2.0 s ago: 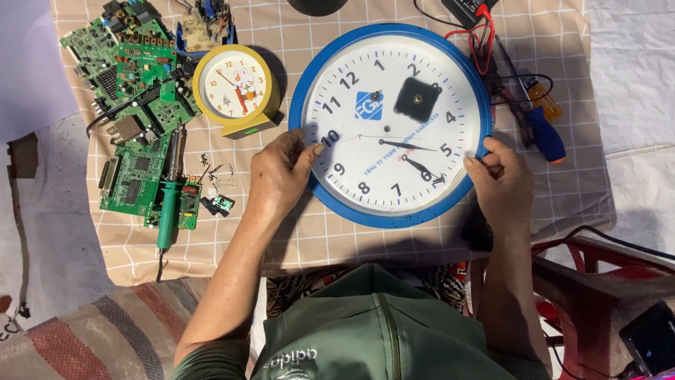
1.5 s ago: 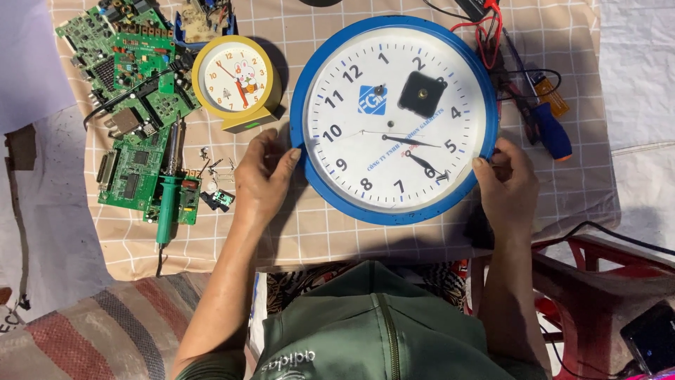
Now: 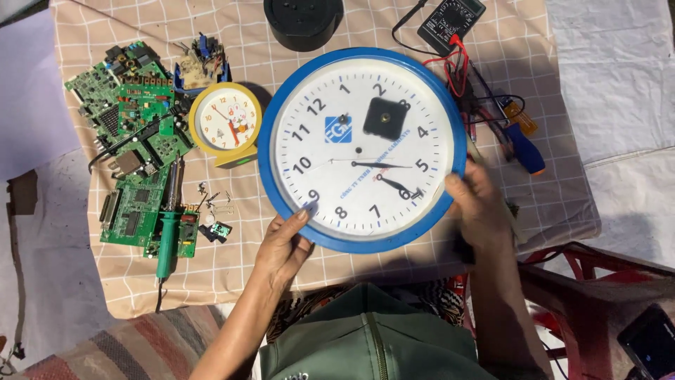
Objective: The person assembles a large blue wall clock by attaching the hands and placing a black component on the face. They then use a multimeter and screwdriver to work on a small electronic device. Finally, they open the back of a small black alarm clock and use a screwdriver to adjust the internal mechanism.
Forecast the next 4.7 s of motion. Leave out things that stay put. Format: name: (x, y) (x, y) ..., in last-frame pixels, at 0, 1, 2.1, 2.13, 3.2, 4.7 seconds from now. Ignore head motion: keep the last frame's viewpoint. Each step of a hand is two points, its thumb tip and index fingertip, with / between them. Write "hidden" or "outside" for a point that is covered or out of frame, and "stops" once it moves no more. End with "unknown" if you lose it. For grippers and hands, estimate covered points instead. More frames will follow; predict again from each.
large blue wall clock: (362, 150) (331, 188) (261, 174) (261, 175) (255, 167) outside
black digital multimeter: (451, 22) (447, 20) (455, 48) (454, 52) (430, 63) (452, 90)
red and black test leads: (457, 72) (436, 81) (466, 117) (466, 117) (478, 88) (478, 125)
left hand: (309, 212)/(307, 205) (275, 262)/(270, 249) (220, 265)/(214, 237) (219, 266)/(214, 238) (213, 261)/(208, 234) (336, 32)/(332, 38)
right hand: (449, 169)/(453, 161) (431, 22)/outside (445, 73)/(465, 43) (443, 75)/(463, 49) (387, 110)/(396, 106) (490, 31)/(487, 33)

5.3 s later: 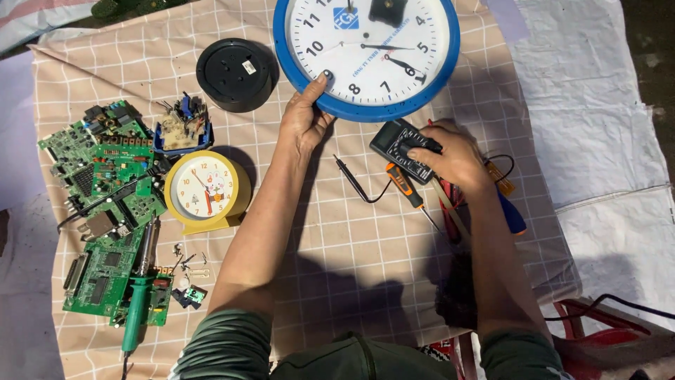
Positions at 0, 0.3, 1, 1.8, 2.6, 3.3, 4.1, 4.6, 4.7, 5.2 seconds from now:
large blue wall clock: (366, 36) (359, 47) (361, 56) (361, 140) stops
black digital multimeter: (407, 151) (402, 167) (402, 166) (403, 168) (393, 162) (391, 156) (335, 230) (327, 223) (325, 222) (257, 218)
red and black test leads: (448, 190) (442, 191) (448, 199) (459, 174) (459, 174) (464, 172) (416, 221) (406, 224) (406, 221) (377, 241)
red and black pliers: (451, 211) (451, 211) (451, 211) (451, 211) (451, 211) (451, 211) (451, 211) (427, 211) (427, 211) (478, 233)
left hand: (327, 73)/(325, 76) (327, 79)/(323, 83) (314, 109)/(308, 116) (303, 302)/(304, 317) (324, 321)/(324, 320) (358, 312)/(356, 306) (344, 241)/(346, 213) (311, 213)/(334, 201) (309, 211)/(332, 202) (209, 218)/(262, 186)
right hand: (411, 152)/(420, 131) (407, 172)/(409, 149) (406, 171)/(415, 149) (490, 230)/(487, 224) (403, 193)/(399, 139) (389, 193)/(396, 132) (346, 263)/(348, 213) (450, 231)/(449, 222) (451, 230)/(446, 218) (532, 255)/(527, 237)

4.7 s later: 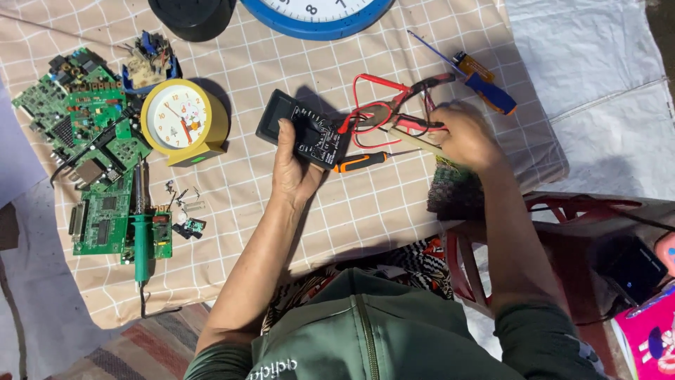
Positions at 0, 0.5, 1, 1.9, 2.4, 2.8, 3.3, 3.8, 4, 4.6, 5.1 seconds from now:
black digital multimeter: (304, 130) (224, 105) (206, 126) (217, 122) (190, 132) (212, 126) (284, 122) (339, 110) (362, 88) (403, 55) (390, 57)
red and black test leads: (380, 109) (339, 98) (300, 107) (310, 116) (330, 155) (334, 165) (344, 198) (357, 190) (357, 178) (369, 186) (389, 187)
red and black pliers: (406, 111) (450, 101) (527, 97) (485, 129) stops
left hand: (285, 119)/(309, 112) (174, 103)/(224, 75) (155, 125)/(205, 88) (180, 126)/(242, 89) (148, 137)/(223, 97) (167, 128)/(250, 96) (243, 118)/(316, 110) (317, 95)/(363, 115) (350, 117)/(379, 111) (358, 206)/(355, 203) (369, 199)/(380, 185)
right hand: (434, 131)/(429, 121) (508, 122)/(503, 108) (594, 129)/(579, 139) (414, 135)/(422, 110) (375, 146)/(371, 131) (363, 177)/(365, 152) (395, 162)/(375, 137) (368, 150)/(365, 134) (392, 108)/(388, 102) (410, 74)/(415, 81) (405, 82)/(421, 66)

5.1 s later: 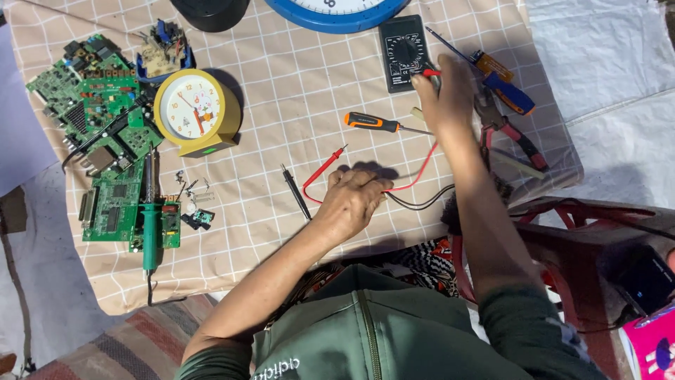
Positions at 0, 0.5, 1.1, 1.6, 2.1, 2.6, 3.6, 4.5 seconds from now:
red and black test leads: (399, 187) (401, 186) (474, 115) (432, 104) (427, 92) stops
orange lighter: (493, 66) (493, 66) (493, 66) (493, 66) (493, 66) (500, 72) (497, 49) (458, 87)
left hand: (377, 198)/(389, 184) (364, 195)/(367, 179) (443, 80)/(437, 93) (371, 86)/(383, 83) (361, 106)/(369, 84) (353, 105)/(353, 91) (353, 106)/(354, 100) (353, 104)/(355, 96)
right hand: (418, 80)/(435, 64) (414, 211)/(409, 196) (511, 135)/(506, 126) (470, 81)/(467, 77) (460, 89)/(450, 90) (462, 72)/(454, 77) (489, 56)/(488, 29) (463, 53)/(464, 62)

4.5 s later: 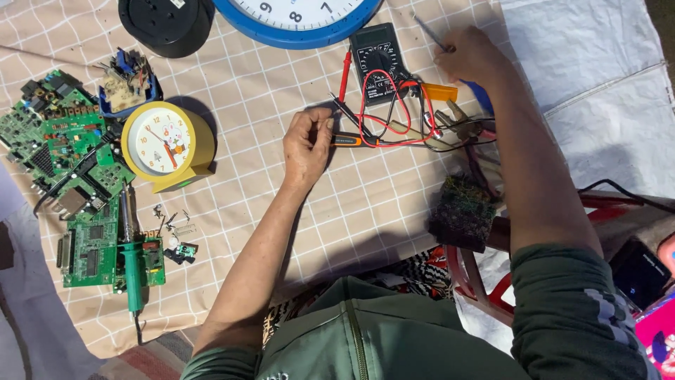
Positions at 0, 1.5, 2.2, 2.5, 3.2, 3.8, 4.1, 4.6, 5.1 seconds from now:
orange and black screwdriver: (353, 139) (351, 140) (380, 107) (417, 89) (415, 114) stops
blue-handled screwdriver: (472, 87) (404, 160) (410, 168) (426, 171) (525, 124) (507, 129) (498, 133) (498, 125) (559, 207)
red and black pliers: (472, 133) (472, 133) (472, 133) (472, 133) (472, 133) (486, 139) (480, 136) (483, 140) (468, 128)
orange lighter: (437, 92) (403, 154) (404, 163) (410, 166) (398, 157) stops
long pale glue stick: (454, 148) (454, 148) (454, 148) (454, 148) hidden hidden hidden (482, 206) (480, 171)
left hand: (328, 122)/(329, 114) (361, 148)/(351, 120) (375, 123)/(376, 99) (411, 99)/(415, 72) (366, 185)/(367, 177) (451, 159)/(460, 151) (451, 153)/(456, 150) (449, 182)/(459, 185) (450, 151)/(462, 155)
right hand: (439, 57)/(440, 66) (403, 169)/(408, 150) (399, 172)/(402, 156) (403, 175)/(406, 163) (480, 135)/(495, 125) (478, 153)/(486, 136) (469, 161)/(479, 124) (464, 143)/(478, 120) (486, 157)/(478, 165)

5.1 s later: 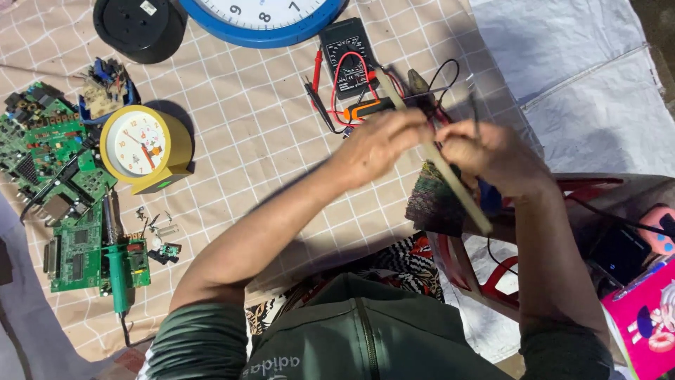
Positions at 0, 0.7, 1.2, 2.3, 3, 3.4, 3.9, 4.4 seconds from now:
orange and black screwdriver: (371, 108) (382, 104) (316, 123) (402, 98) (404, 102) (372, 158) (350, 167) (336, 190)
blue-handled screwdriver: (483, 174) (509, 146) (487, 131) (472, 126) (470, 113) (430, 91) (426, 83) (412, 88)
long pale glue stick: (435, 153) (484, 89) (473, 88) (407, 81) stops
left hand: (412, 138)/(424, 141) (374, 122)/(365, 108) (322, 126)/(316, 127) (411, 111)/(397, 115) (415, 113)/(397, 115) (383, 168)/(364, 173) (360, 174)/(342, 184) (336, 205)/(327, 203)
right hand: (445, 141)/(441, 150) (477, 106)/(487, 98) (462, 95)/(471, 93) (432, 79)/(445, 76) (451, 61)/(448, 65) (409, 53)/(427, 59) (415, 58)/(425, 41) (333, 182)/(329, 174)

